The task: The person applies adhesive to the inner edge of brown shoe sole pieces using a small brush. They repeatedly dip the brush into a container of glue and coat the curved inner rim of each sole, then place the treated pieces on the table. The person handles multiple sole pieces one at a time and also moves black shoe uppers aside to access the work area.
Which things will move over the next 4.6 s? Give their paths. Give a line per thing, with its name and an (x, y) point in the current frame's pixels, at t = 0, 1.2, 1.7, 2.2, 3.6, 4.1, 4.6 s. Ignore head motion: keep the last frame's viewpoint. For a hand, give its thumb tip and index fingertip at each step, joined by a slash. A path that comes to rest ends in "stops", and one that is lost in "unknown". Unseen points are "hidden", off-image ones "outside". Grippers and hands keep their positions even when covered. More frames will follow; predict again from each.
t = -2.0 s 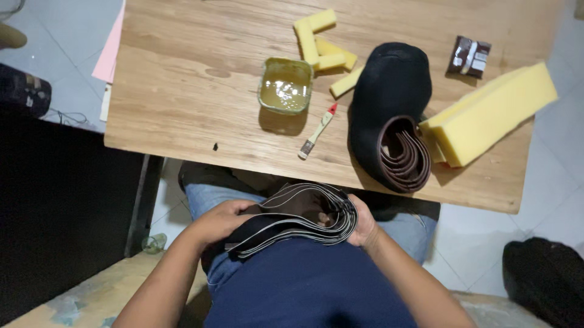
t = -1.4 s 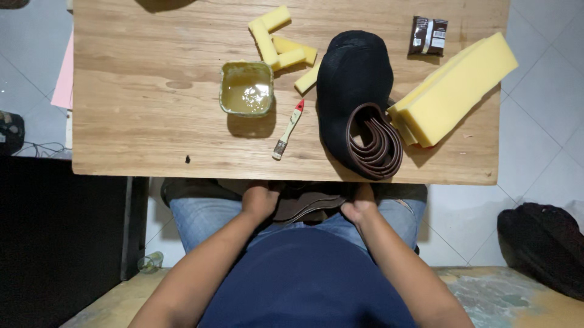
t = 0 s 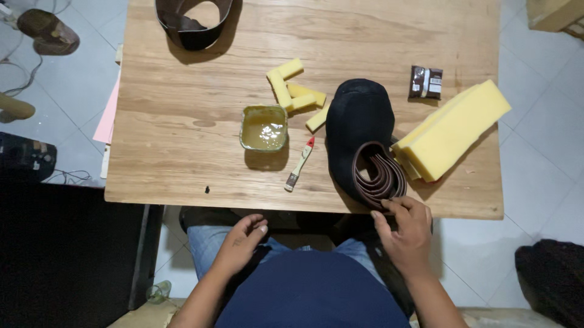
black shoe upper with brown lining: hidden (236, 214) (218, 269) (211, 239) (213, 225) (228, 186) (216, 193)
black shoe upper with brown lining: hidden (327, 155) (328, 159) (403, 118) (405, 124) stops
small red-tipped brush: (300, 164) (300, 164) (300, 164) (300, 164) (300, 164) (303, 150) (306, 134)
left hand: (264, 227)/(263, 217) (251, 209)/(275, 195) (263, 256)/(272, 210) (255, 229)/(264, 201) (253, 204)/(254, 192) (248, 183)/(243, 168) (243, 183)/(235, 156)
right hand: (376, 214)/(386, 203) (300, 198)/(293, 192) (316, 218)/(305, 210) (389, 174)/(401, 148) (294, 177)/(292, 181) (302, 152)/(316, 134) (305, 119)/(303, 126)

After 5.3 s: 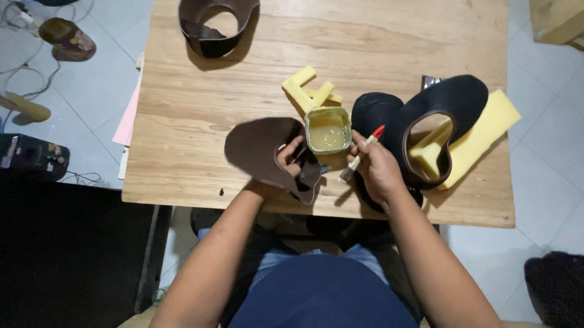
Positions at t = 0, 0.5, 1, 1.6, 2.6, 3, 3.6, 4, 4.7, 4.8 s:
black shoe upper with brown lining: (271, 158) (252, 186) (245, 191) (252, 197) (244, 173) (246, 172) (253, 174) (256, 181) (269, 185) (265, 191)
small red-tipped brush: (361, 153) (349, 131) (343, 147) (290, 187) (354, 110) (293, 189) (305, 191) (302, 189) (308, 196) (310, 204)
left hand: (297, 168)/(304, 137) (274, 186)/(274, 152) (270, 187)/(270, 151) (272, 194)/(273, 158) (268, 189)/(273, 160) (272, 186)/(275, 158) (278, 187)/(275, 159) (283, 189)/(282, 159) (293, 198)/(291, 185) (285, 196)/(285, 168)
right hand: (363, 141)/(348, 134) (345, 134)/(348, 128) (342, 149)/(341, 140) (293, 191)/(294, 184) (348, 118)/(354, 110) (295, 198)/(292, 187) (305, 200)/(304, 189) (303, 194)/(304, 187) (311, 204)/(310, 196) (312, 209)/(312, 202)

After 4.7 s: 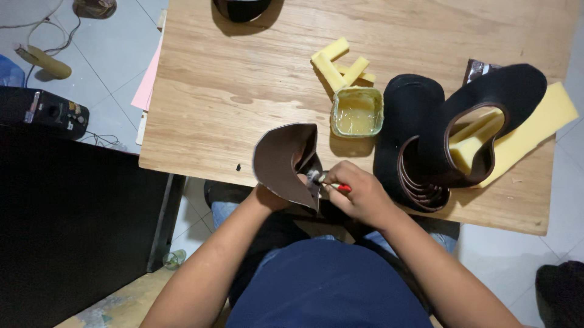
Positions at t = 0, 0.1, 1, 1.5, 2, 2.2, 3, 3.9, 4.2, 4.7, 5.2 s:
black shoe upper with brown lining: (287, 166) (282, 171) (271, 183) (258, 190) (256, 190) (256, 190) (256, 168) (263, 179) (264, 176) (266, 179) (262, 175)
small red-tipped brush: (329, 182) (330, 191) (322, 189) (331, 174) (322, 185) (329, 176) (378, 137) (328, 178) (328, 174) (328, 180) (325, 188)
left hand: (310, 182)/(309, 167) (302, 179)/(306, 150) (299, 183)/(301, 148) (286, 173)/(286, 166) (283, 178)/(281, 182) (283, 178)/(281, 184) (282, 173)/(280, 171) (296, 184)/(295, 185) (292, 180)/(293, 180) (292, 175)/(293, 179) (291, 171)/(293, 176)
right hand: (330, 190)/(330, 182) (330, 195)/(331, 188) (320, 195)/(319, 185) (334, 173)/(331, 171) (325, 187)/(321, 183) (331, 183)/(328, 180) (373, 137)/(374, 129) (327, 185)/(329, 176) (328, 182)/(327, 175) (327, 187)/(327, 176) (325, 196)/(324, 187)

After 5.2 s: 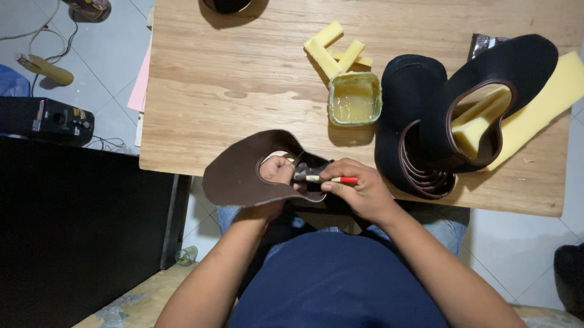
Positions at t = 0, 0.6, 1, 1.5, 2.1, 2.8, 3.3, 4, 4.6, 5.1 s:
black shoe upper with brown lining: (263, 169) (261, 175) (263, 184) (263, 186) (265, 176) (268, 170) (274, 171) (280, 172) (281, 184) (326, 171)
small red-tipped brush: (326, 179) (325, 178) (331, 190) (339, 197) (337, 185) (328, 163) (331, 164) (329, 174) (353, 188) (371, 143)
left hand: (291, 164)/(294, 169) (288, 162)/(291, 168) (289, 164)/(298, 164) (288, 165)/(302, 159) (292, 167)/(297, 170) (290, 165)/(294, 168) (301, 166)/(303, 172) (308, 163)/(299, 158) (311, 177)/(299, 179) (305, 179)/(306, 174)
right hand: (326, 188)/(324, 179) (325, 184)/(326, 176) (332, 198)/(333, 190) (338, 204)/(338, 197) (338, 192)/(339, 183) (327, 169)/(328, 160) (326, 164)/(329, 160) (321, 179)/(322, 169) (347, 192)/(350, 186) (364, 155)/(357, 123)

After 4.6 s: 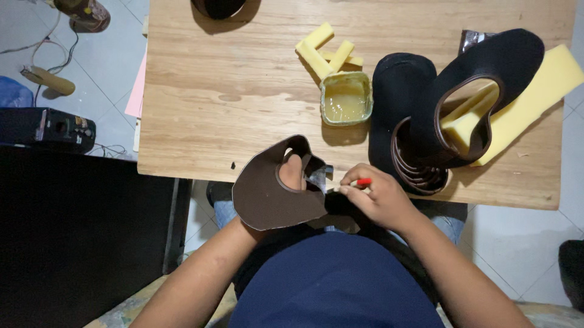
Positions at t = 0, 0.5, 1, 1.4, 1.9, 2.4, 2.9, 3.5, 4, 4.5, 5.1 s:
black shoe upper with brown lining: (277, 185) (321, 171) (324, 72) outside outside outside outside stops
black shoe upper with brown lining: (219, 8) (219, 8) (219, 8) (219, 8) (219, 8) (219, 8) (219, 8) (219, 8) (219, 8) outside outside
small red-tipped brush: (349, 186) (363, 141) (388, 43) outside outside outside (296, 158) (331, 184) (324, 187) (327, 190) (327, 191)
left hand: (307, 177)/(295, 179) (301, 179)/(302, 174) (263, 109)/(267, 113) (259, 118)/(248, 92) (258, 121)/(249, 97) (259, 120)/(248, 95) (260, 116)/(249, 91) (258, 117)/(248, 92) (255, 114)/(244, 92) outside/(208, 8) (163, 3)/(172, 22)
right hand: (343, 190)/(345, 184) (356, 153)/(349, 121) (355, 51)/(358, 47) outside outside outside (291, 166)/(294, 136) (312, 182)/(301, 153) (306, 183)/(294, 157) (310, 191)/(296, 162) (312, 202)/(296, 164)

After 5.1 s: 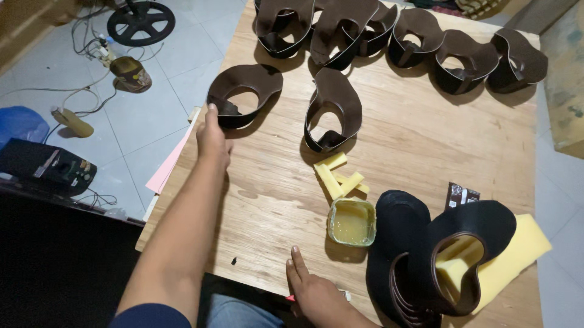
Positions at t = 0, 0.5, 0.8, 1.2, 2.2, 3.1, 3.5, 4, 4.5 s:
black shoe upper with brown lining: (332, 109) (330, 109) (302, 105) (292, 112) stops
black shoe upper with brown lining: (461, 255) (461, 255) (461, 255) (461, 255) (435, 242) (297, 281) (302, 296) (275, 280) (287, 287)
small red-tipped brush: (318, 297) (316, 296) (315, 295) (309, 294) outside (353, 299) (362, 277) (354, 282) (376, 277)
left hand: (213, 107)/(213, 117) (310, 127)/(301, 127) (279, 127)/(278, 124) (270, 155)/(277, 163) (294, 280)/(301, 269) (300, 292)/(292, 253) (310, 298)/(298, 292) (307, 289)/(303, 285) (236, 311)/(220, 294)
right hand: (300, 306)/(291, 262) (298, 304)/(292, 262) (296, 309)/(291, 263) (295, 302)/(296, 264) outside/(423, 318) (324, 296)/(327, 280) (336, 270)/(337, 277) (332, 275)/(333, 284) (364, 254)/(363, 262)

